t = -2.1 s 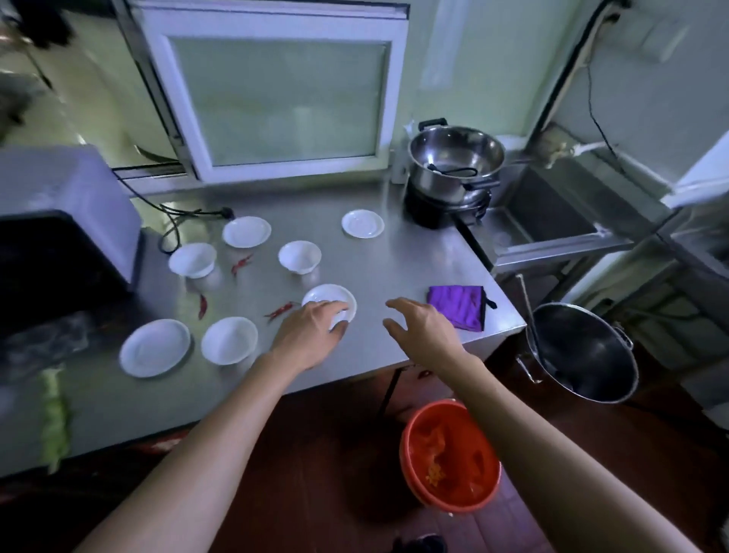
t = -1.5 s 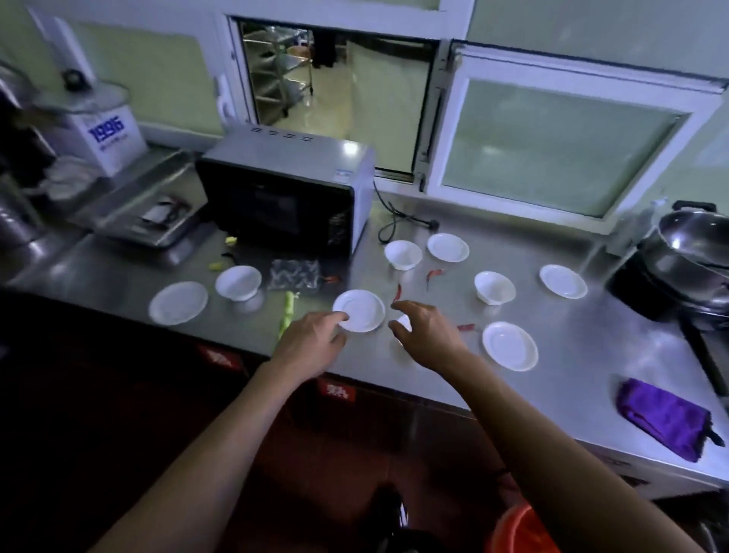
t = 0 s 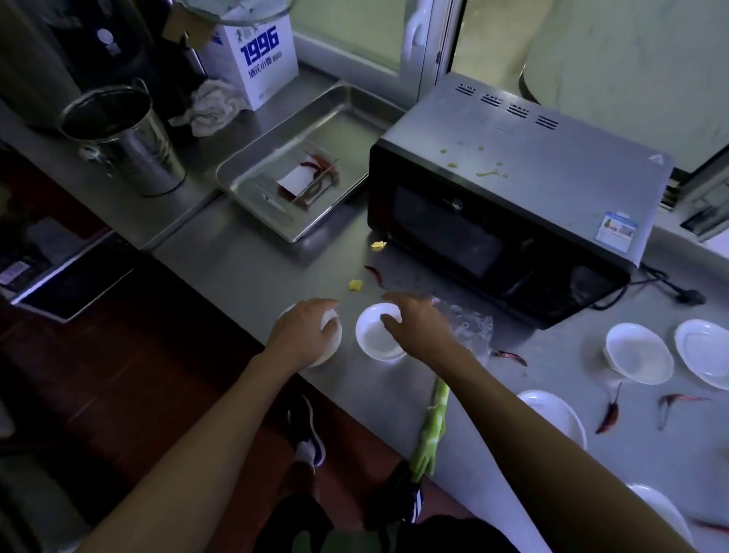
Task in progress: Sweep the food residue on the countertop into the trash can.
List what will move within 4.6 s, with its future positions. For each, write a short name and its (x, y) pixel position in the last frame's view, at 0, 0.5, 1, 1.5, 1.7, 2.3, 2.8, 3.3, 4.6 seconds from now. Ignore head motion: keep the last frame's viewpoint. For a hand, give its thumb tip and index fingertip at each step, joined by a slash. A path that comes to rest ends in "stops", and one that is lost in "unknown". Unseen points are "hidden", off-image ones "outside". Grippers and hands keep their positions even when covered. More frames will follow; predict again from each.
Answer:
yellow food scrap: (355, 285) (355, 285) (355, 285) (358, 282) (368, 278) (387, 280) (409, 288) (446, 316) outside
yellow food scrap: (378, 245) (378, 245) (378, 245) (378, 245) (378, 245) (382, 245) (383, 256) (416, 295) outside
left hand: (333, 317)/(336, 305) (329, 262)/(336, 253) (329, 261)/(339, 258) (344, 255)/(352, 249) (351, 249)/(358, 244) (375, 246)/(375, 245) (377, 256)/(378, 256) (408, 291)/(414, 290) outside
right hand: (384, 314)/(384, 295) (354, 281)/(351, 279) (350, 289)/(348, 284) (359, 282)/(355, 283) (366, 275)/(361, 273) (394, 279)/(390, 275) (418, 290)/(412, 285) (456, 322)/(449, 317) outside

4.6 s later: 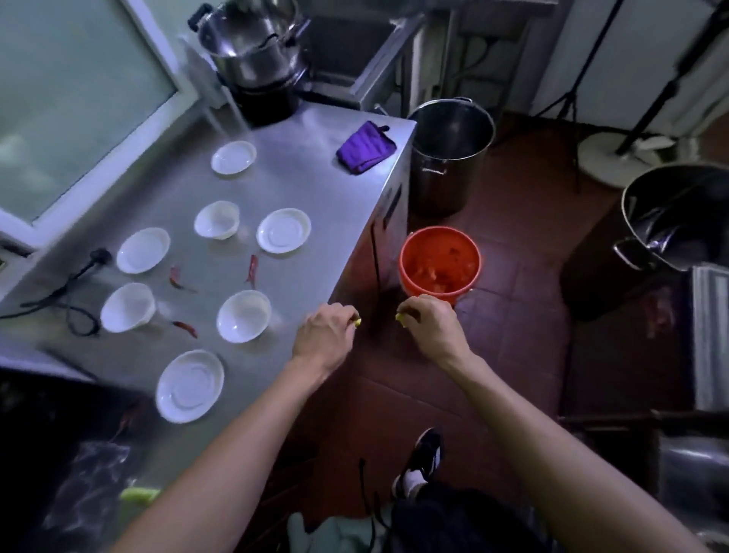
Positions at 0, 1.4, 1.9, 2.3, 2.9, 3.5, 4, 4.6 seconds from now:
yellow food scrap: (400, 318) (465, 216) (471, 233) (464, 257) (456, 265) hidden hidden hidden
yellow food scrap: (358, 322) (441, 208) (450, 228) (444, 251) (444, 262) hidden hidden hidden
left hand: (357, 320)/(360, 315) (439, 204)/(441, 205) (447, 226)/(448, 227) (443, 249)/(444, 250) (443, 260)/(444, 261) (438, 255)/(439, 252) (463, 216)/(460, 211) (450, 184)/(439, 177)
right hand: (407, 317)/(404, 312) (468, 215)/(466, 214) (473, 233)/(471, 233) (467, 258)/(464, 257) (460, 264)/(456, 265) (469, 258)/(464, 257) (492, 221)/(484, 222) (480, 178)/(471, 178)

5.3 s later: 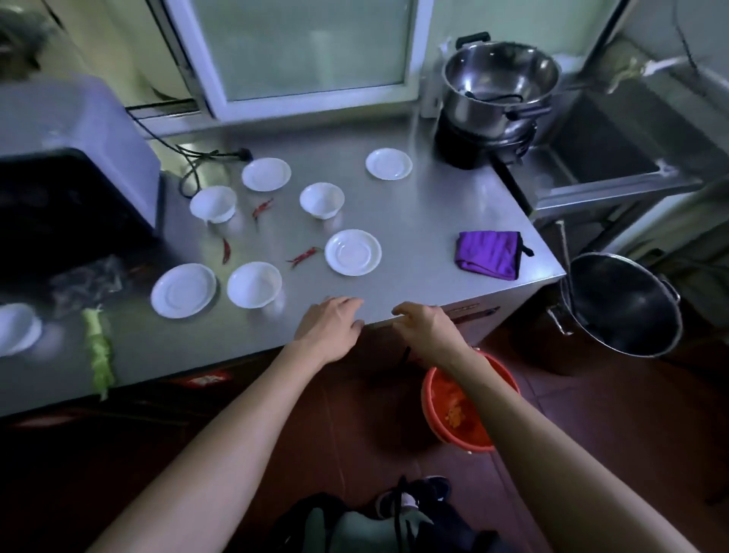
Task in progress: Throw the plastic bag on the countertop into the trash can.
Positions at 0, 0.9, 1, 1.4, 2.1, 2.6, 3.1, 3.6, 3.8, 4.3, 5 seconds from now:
clear plastic bag: (87, 285) (87, 285) (87, 285) (87, 285) (87, 285) (87, 285) (75, 295) (76, 290) (89, 279) (149, 270) (325, 349)
left hand: (361, 318)/(360, 297) (92, 395)/(91, 376) (81, 393)/(82, 375) (54, 346)/(61, 341) (27, 304)/(34, 293) (3, 280)/(18, 275) (14, 279)/(34, 273) (12, 281)/(31, 276) (20, 276)/(37, 268) (95, 270)/(115, 260) (283, 339)/(300, 329)
right hand: (399, 324)/(393, 314) (160, 367)/(154, 352) (149, 362)/(143, 347) (125, 315)/(118, 302) (92, 296)/(85, 279) (64, 299)/(66, 268) (63, 309)/(61, 270) (61, 298)/(70, 266) (65, 286)/(79, 252) (130, 281)/(152, 246) (301, 359)/(339, 330)

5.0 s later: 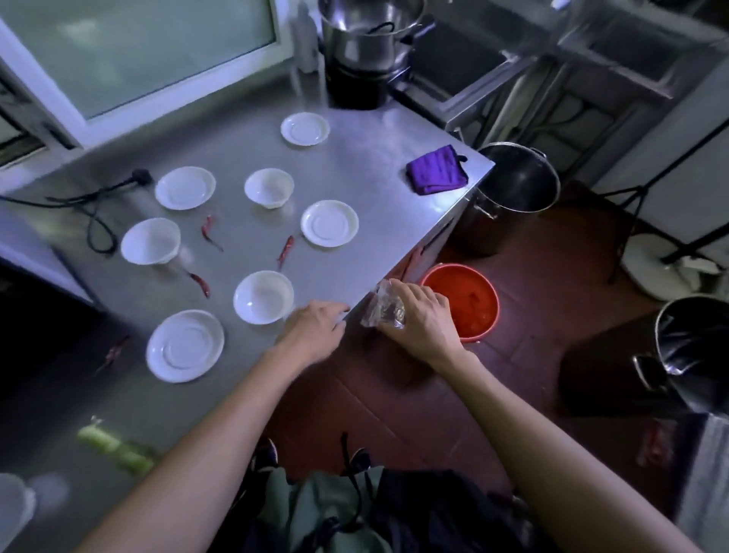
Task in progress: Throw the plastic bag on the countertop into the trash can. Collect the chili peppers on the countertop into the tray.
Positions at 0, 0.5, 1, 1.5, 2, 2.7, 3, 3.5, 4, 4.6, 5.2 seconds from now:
clear plastic bag: (384, 308) (459, 319) (484, 305) (477, 325) (467, 322) (448, 321) (437, 321) (432, 322) (442, 321) stops
left hand: (343, 321)/(348, 306) (430, 298)/(434, 287) (467, 269)/(470, 266) (462, 284)/(461, 282) (462, 292)/(463, 289) (449, 304)/(450, 301) (442, 302)/(443, 300) (440, 305)/(440, 303) (447, 303)/(448, 300) (475, 277)/(469, 270) (494, 225)/(483, 214)
right hand: (378, 325)/(392, 283) (461, 320)/(479, 293) (487, 290)/(501, 273) (486, 306)/(493, 294) (476, 308)/(484, 297) (462, 309)/(466, 298) (453, 309)/(455, 298) (442, 314)/(448, 297) (460, 314)/(458, 300) (499, 292)/(497, 282) (515, 224)/(512, 211)

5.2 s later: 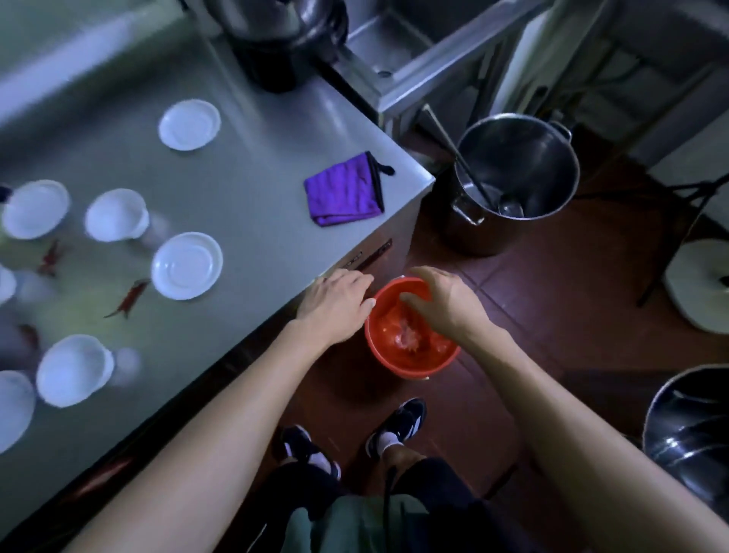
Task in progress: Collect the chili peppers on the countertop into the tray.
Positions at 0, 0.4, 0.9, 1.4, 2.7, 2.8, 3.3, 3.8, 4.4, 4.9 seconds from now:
dried red chili pepper: (29, 336) (29, 336) (29, 336) (29, 336) (17, 330) (12, 335) outside outside outside outside
left hand: (373, 297)/(369, 273) (251, 320)/(247, 294) (74, 415)/(74, 390) outside outside outside outside outside outside outside
right hand: (404, 297)/(412, 271) (295, 313)/(298, 287) (118, 395)/(126, 358) outside (11, 342)/(17, 336) (11, 339)/(16, 339) outside outside outside outside

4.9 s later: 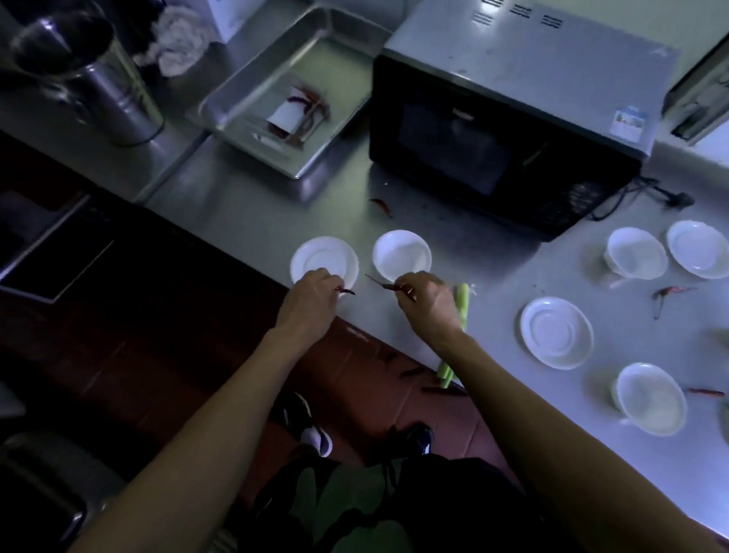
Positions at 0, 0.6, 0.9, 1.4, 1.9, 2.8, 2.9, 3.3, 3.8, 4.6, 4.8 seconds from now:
dried red chili pepper: (344, 291) (221, 242) (243, 209) (261, 161) (284, 127) (292, 124) stops
dried red chili pepper: (393, 286) (276, 242) (293, 209) (309, 159) (317, 137) (316, 109) (309, 101) (291, 104) (294, 114) stops
left hand: (329, 290)/(334, 288) (202, 234)/(210, 234) (224, 201)/(232, 201) (250, 151)/(259, 150) (263, 114)/(270, 111) (276, 95)/(284, 93) (269, 93)/(276, 91) (257, 91)/(265, 91) (265, 96)/(273, 96) (332, 182)/(344, 177) (341, 203)/(356, 194)
right hand: (398, 293)/(393, 288) (279, 243)/(278, 240) (295, 209)/(294, 206) (312, 156)/(310, 154) (318, 133)/(318, 130) (310, 96)/(312, 94) (303, 89)/(304, 86) (290, 92)/(289, 91) (297, 100)/(299, 99) (358, 209)/(370, 202) (370, 232)/(382, 225)

